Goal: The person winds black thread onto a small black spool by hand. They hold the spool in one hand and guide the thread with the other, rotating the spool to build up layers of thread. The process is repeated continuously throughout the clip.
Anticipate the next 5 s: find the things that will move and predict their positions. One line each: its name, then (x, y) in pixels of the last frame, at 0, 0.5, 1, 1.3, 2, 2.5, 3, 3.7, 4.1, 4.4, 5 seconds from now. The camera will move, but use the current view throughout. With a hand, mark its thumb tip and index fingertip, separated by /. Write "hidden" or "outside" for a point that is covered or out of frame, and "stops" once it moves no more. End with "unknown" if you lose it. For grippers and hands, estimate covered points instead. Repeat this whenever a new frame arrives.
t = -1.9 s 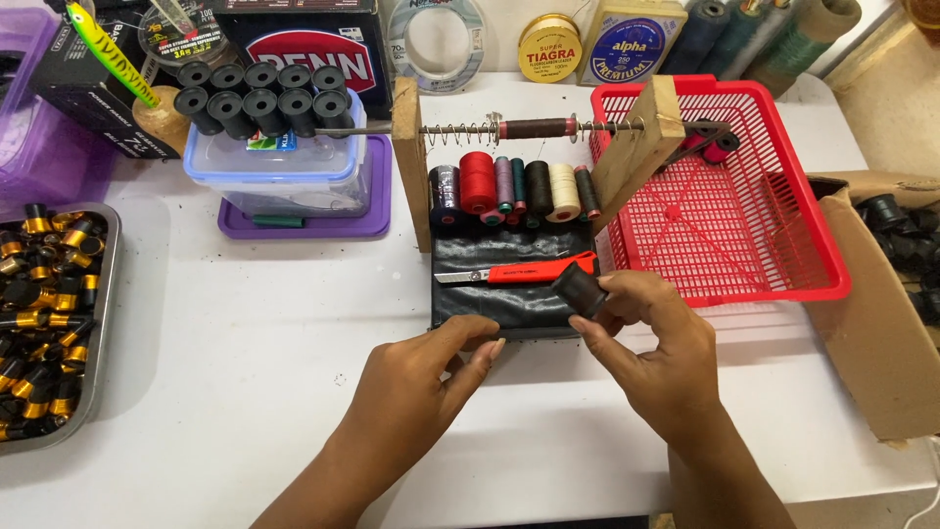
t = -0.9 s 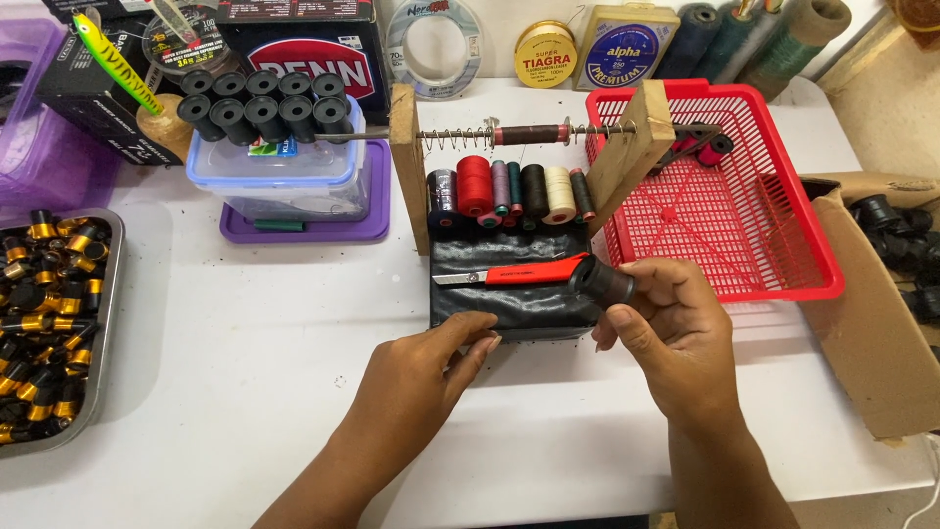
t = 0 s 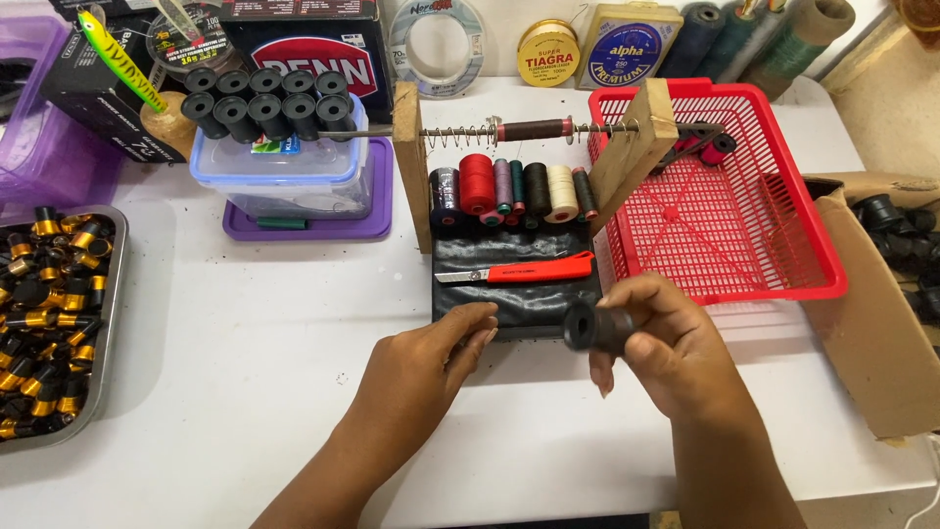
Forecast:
small black spool: (596, 328) (528, 352) (552, 311) (566, 301) (607, 286) (563, 425) (549, 319) (582, 284) (602, 282) (602, 286) (528, 399)
left hand: (486, 339)/(490, 312) (453, 328)/(458, 322) (471, 349)/(469, 348) (476, 349)/(477, 353) (492, 347)/(496, 322) (478, 331)/(482, 300) (482, 349)/(482, 350) (489, 349)/(490, 335) (488, 350)/(489, 331) (485, 348)/(489, 331) (456, 325)/(456, 310)
right hand: (636, 346)/(611, 310) (541, 383)/(542, 341) (555, 343)/(571, 304) (565, 335)/(585, 296) (615, 320)/(641, 283) (597, 448)/(573, 399) (551, 355)/(566, 314) (581, 313)/(604, 276) (614, 311)/(629, 281) (618, 311)/(624, 285) (545, 419)/(541, 390)

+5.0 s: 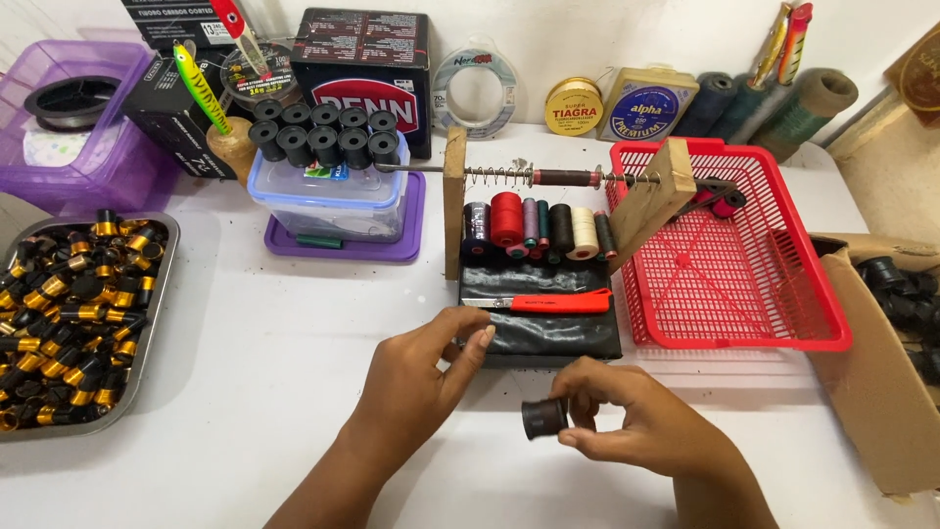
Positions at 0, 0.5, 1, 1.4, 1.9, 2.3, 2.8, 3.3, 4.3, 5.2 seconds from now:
small black spool: (545, 417) (586, 329) (600, 315) (611, 314) (600, 348) (537, 425) (572, 334) (593, 319) (608, 325) (607, 377)
left hand: (486, 338)/(485, 325) (504, 369)/(501, 371) (504, 357)/(504, 353) (506, 361)/(505, 339) (501, 354)/(506, 329) (492, 349)/(489, 327) (499, 370)/(502, 374) (505, 363)/(501, 367) (503, 362)/(507, 347) (500, 358)/(504, 341)
right hand: (560, 438)/(557, 409) (583, 360)/(604, 326) (599, 350)/(625, 316) (623, 338)/(631, 311) (632, 365)/(610, 339) (554, 444)/(550, 415) (572, 365)/(589, 330) (592, 351)/(614, 317) (623, 350)/(628, 319) (642, 394)/(615, 358)

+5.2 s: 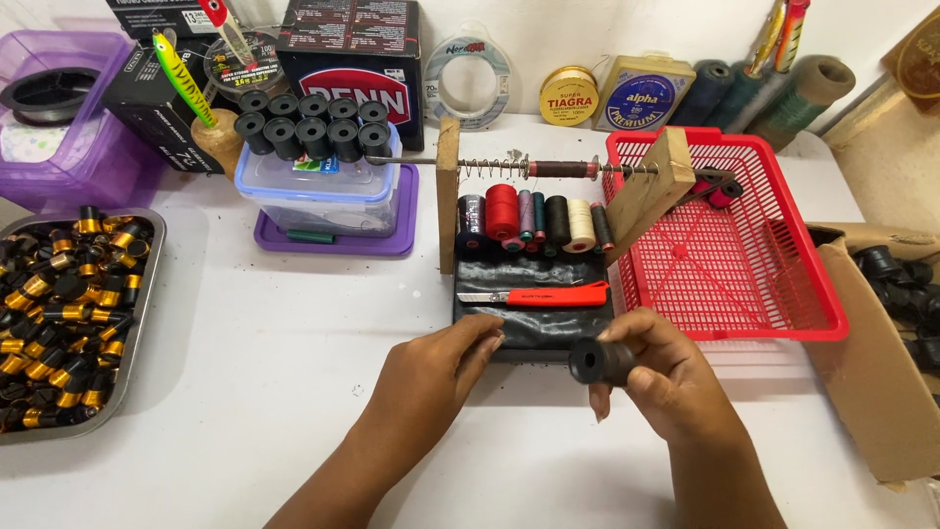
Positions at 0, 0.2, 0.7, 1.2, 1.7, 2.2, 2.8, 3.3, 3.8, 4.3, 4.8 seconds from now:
small black spool: (601, 361) (574, 420) (554, 332) (576, 312) (595, 301) (611, 302) (612, 291) (625, 279) (623, 297) (546, 434) (577, 319)
left hand: (494, 345)/(497, 328) (486, 338)/(489, 314) (489, 346)/(488, 344) (492, 353)/(492, 358) (500, 353)/(501, 349) (500, 351)/(499, 339) (502, 352)/(502, 338) (501, 347)/(503, 337) (498, 347)/(498, 338) (465, 324)/(477, 314) (493, 367)/(496, 365)
right hand: (635, 378)/(608, 343) (606, 423)/(575, 398) (561, 364)/(565, 327) (577, 342)/(592, 308) (599, 333)/(621, 301) (631, 326)/(630, 292) (621, 317)/(631, 282) (625, 303)/(650, 278) (651, 314)/(637, 292) (572, 445)/(550, 418) (577, 351)/(596, 313)

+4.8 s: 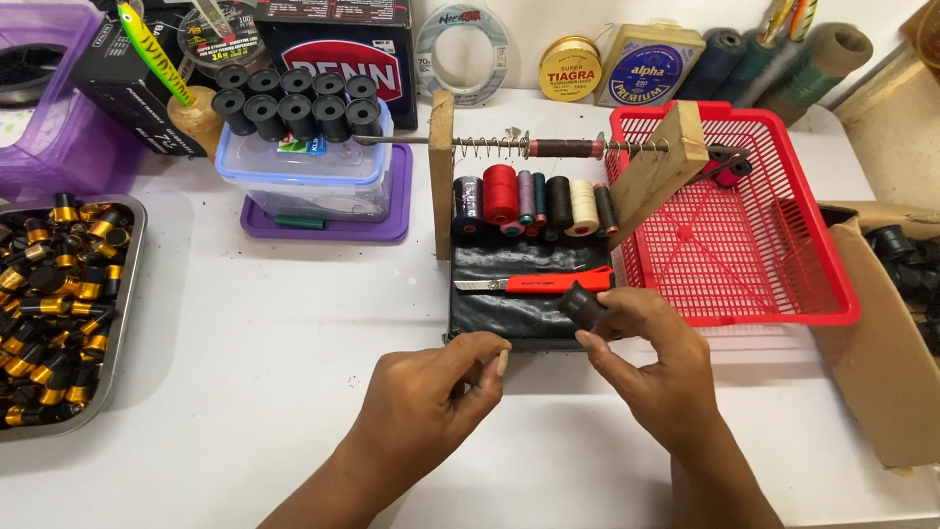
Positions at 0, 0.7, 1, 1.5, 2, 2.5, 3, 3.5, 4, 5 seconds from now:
small black spool: (582, 307) (618, 291) (626, 287) (628, 287) (601, 381) (545, 352) (583, 314) (600, 308) (609, 315) (540, 386)
left hand: (495, 360)/(498, 358) (504, 355)/(506, 354) (505, 353)/(505, 351) (506, 350)/(503, 341) (500, 348)/(502, 337) (479, 363)/(478, 363) (500, 371)/(497, 375) (511, 370)/(506, 349) (503, 363)/(507, 334) (471, 337)/(477, 316)
right hand: (582, 340)/(602, 301) (614, 324)/(649, 288) (622, 322)/(659, 288) (626, 319)/(662, 286) (640, 399)/(615, 356) (557, 387)/(562, 343) (584, 348)/(605, 310) (601, 342)/(627, 309) (623, 344)/(636, 314) (555, 409)/(552, 380)

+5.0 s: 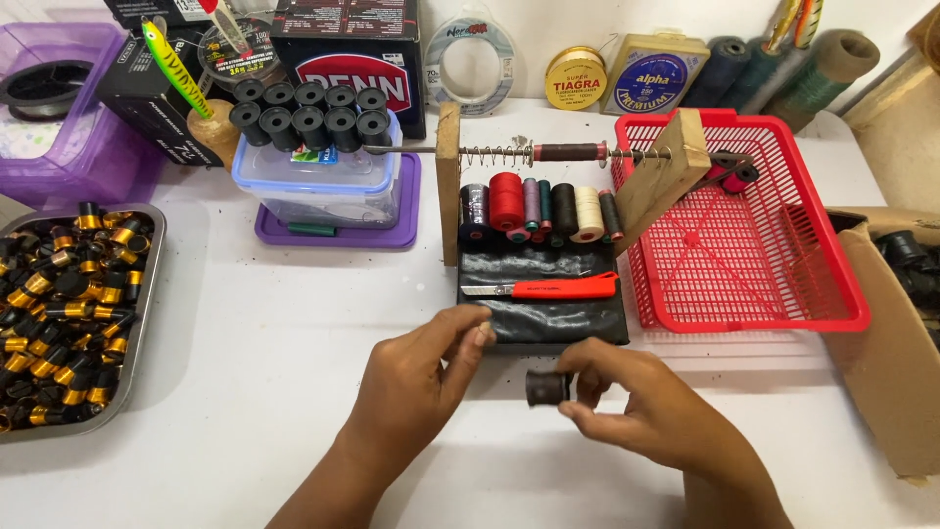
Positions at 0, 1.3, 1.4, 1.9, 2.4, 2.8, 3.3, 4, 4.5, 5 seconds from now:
small black spool: (548, 388) (616, 303) (619, 305) (621, 350) (554, 372) (570, 338) (580, 324) (609, 308) (614, 333) (542, 399)
left hand: (479, 338)/(486, 317) (506, 354)/(506, 358) (506, 353)/(508, 356) (503, 349)/(511, 329) (483, 348)/(490, 331) (494, 359)/(498, 348) (499, 361)/(502, 353) (508, 356)/(511, 353) (510, 355)/(515, 337) (491, 343)/(487, 301)
right hand: (563, 411)/(560, 382) (616, 335)/(648, 304) (620, 336)/(649, 307) (662, 369)/(635, 337) (567, 402)/(568, 364) (573, 370)/(587, 328) (581, 358)/(602, 320) (620, 337)/(636, 307) (646, 353)/(630, 325) (560, 423)/(557, 391)

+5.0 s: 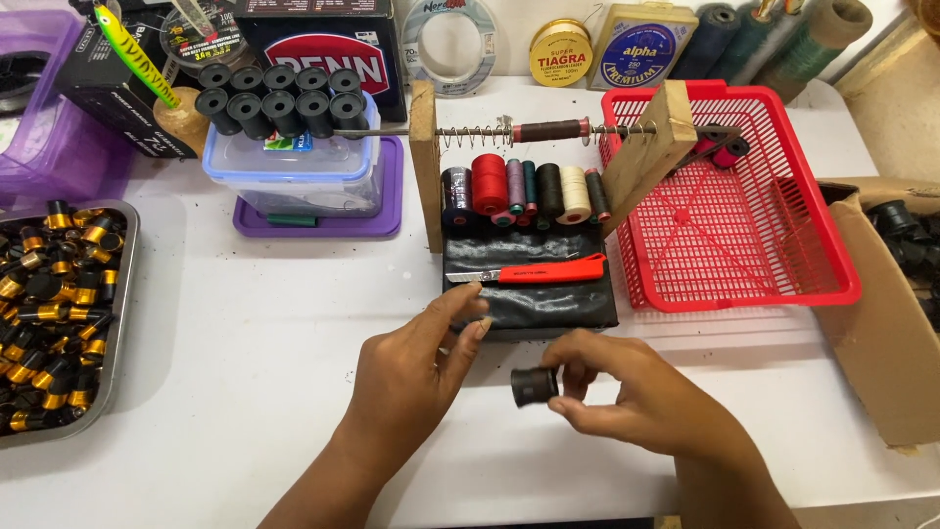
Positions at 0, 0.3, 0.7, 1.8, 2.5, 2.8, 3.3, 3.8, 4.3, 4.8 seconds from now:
small black spool: (535, 385) (553, 324) (567, 310) (595, 289) (602, 283) (608, 287) (606, 342) (531, 367) (556, 313) (575, 299)
left hand: (479, 330)/(474, 287) (488, 343)/(488, 344) (491, 348)/(495, 355) (510, 355)/(511, 355) (510, 352)/(509, 332) (508, 352)/(510, 330) (504, 346)/(507, 325) (476, 342)/(477, 339) (483, 351)/(485, 357) (491, 349)/(492, 355)
right hand: (554, 408)/(550, 376) (560, 358)/(569, 316) (567, 344)/(583, 302) (601, 321)/(620, 282) (608, 315)/(628, 281) (626, 311)/(631, 278) (646, 356)/(613, 321) (544, 400)/(545, 364) (557, 346)/(570, 310) (574, 333)/(593, 294)

